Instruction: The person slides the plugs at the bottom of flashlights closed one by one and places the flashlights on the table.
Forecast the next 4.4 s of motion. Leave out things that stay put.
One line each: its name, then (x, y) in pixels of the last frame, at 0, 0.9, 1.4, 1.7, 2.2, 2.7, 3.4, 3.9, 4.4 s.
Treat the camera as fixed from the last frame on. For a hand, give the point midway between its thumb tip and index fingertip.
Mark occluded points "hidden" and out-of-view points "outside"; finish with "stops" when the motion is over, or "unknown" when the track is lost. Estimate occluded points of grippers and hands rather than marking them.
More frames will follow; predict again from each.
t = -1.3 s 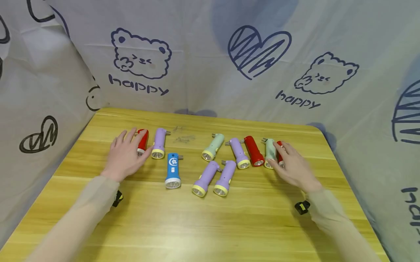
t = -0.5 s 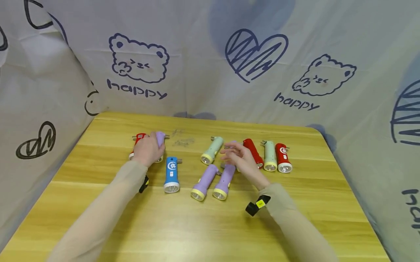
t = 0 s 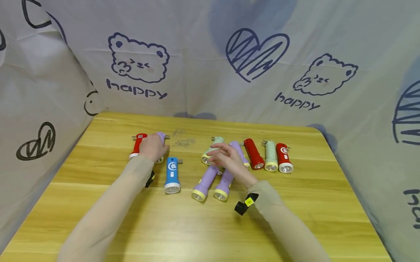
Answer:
purple flashlight with yellow rim: (159, 146) (164, 143) (173, 143) (182, 146) (192, 152) (195, 154) stops
left hand: (165, 145) (168, 144) (177, 141) (187, 144) (196, 149) (198, 156) (201, 158) (202, 158) (198, 158)
right hand: (211, 148) (211, 146) (214, 140) (215, 136) (209, 137) (207, 142) (208, 145) (209, 144) (205, 142)

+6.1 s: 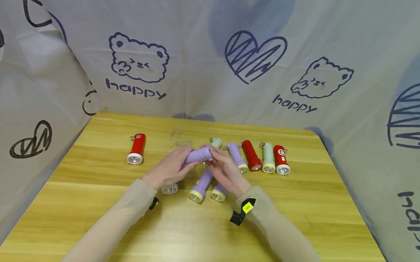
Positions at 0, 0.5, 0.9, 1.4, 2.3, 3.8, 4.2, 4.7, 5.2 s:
purple flashlight with yellow rim: (196, 156) (196, 156) (198, 158) (197, 156) (198, 156) (169, 134) (164, 138) stops
left hand: (196, 158) (196, 158) (198, 159) (196, 158) (195, 158) (171, 136) (165, 139) (164, 141) (168, 138)
right hand: (206, 146) (206, 146) (207, 148) (207, 145) (209, 146) (215, 153) stops

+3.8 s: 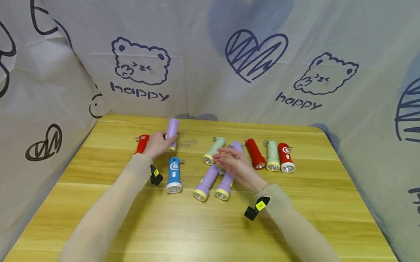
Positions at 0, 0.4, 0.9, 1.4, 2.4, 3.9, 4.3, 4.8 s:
left hand: (174, 136) (169, 140) (168, 142) (171, 138) (172, 134) (214, 146) (217, 153) (216, 152)
right hand: (217, 152) (216, 154) (215, 156) (217, 155) (222, 154) (242, 151) stops

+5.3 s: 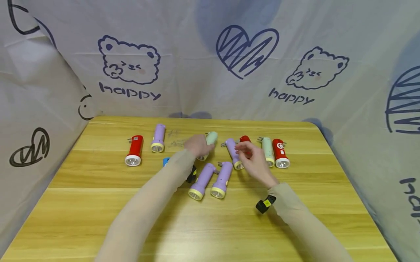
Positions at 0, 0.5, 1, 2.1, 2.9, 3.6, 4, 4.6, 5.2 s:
mint green flashlight: (207, 145) (202, 136) (197, 134) (192, 145) (192, 147) (196, 148) stops
left hand: (209, 147) (204, 138) (198, 136) (192, 147) (193, 148) (197, 150) stops
right hand: (235, 148) (232, 144) (224, 139) (204, 139) stops

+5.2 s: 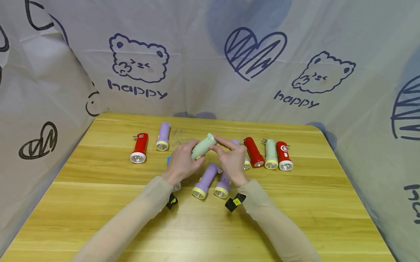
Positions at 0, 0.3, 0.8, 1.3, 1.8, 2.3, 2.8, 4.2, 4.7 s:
mint green flashlight: (202, 148) (203, 147) (204, 147) (205, 147) (205, 148) (206, 150) (206, 154) (198, 145) (190, 136)
left hand: (202, 149) (203, 150) (203, 150) (203, 149) (203, 151) (206, 152) (206, 158) (198, 147) (192, 140)
right hand: (209, 140) (211, 141) (212, 140) (212, 140) (212, 141) (213, 143) (214, 145) (222, 143) (222, 145)

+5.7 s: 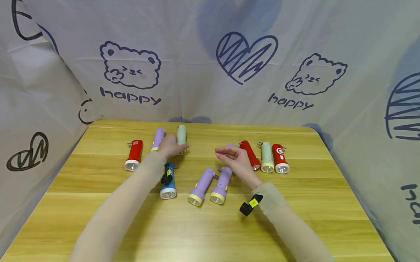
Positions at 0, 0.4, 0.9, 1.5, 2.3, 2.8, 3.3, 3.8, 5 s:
purple flashlight with yellow rim: (236, 158) (236, 158) (236, 158) (236, 158) (236, 158) (236, 158) (232, 156) (232, 156) (214, 156)
left hand: (184, 145) (187, 146) (183, 141) (179, 138) (182, 150) (183, 162) (184, 164) (185, 162) (188, 148)
right hand: (215, 152) (214, 152) (215, 153) (212, 154) (221, 157) (227, 155) (227, 152) (229, 154) (211, 152)

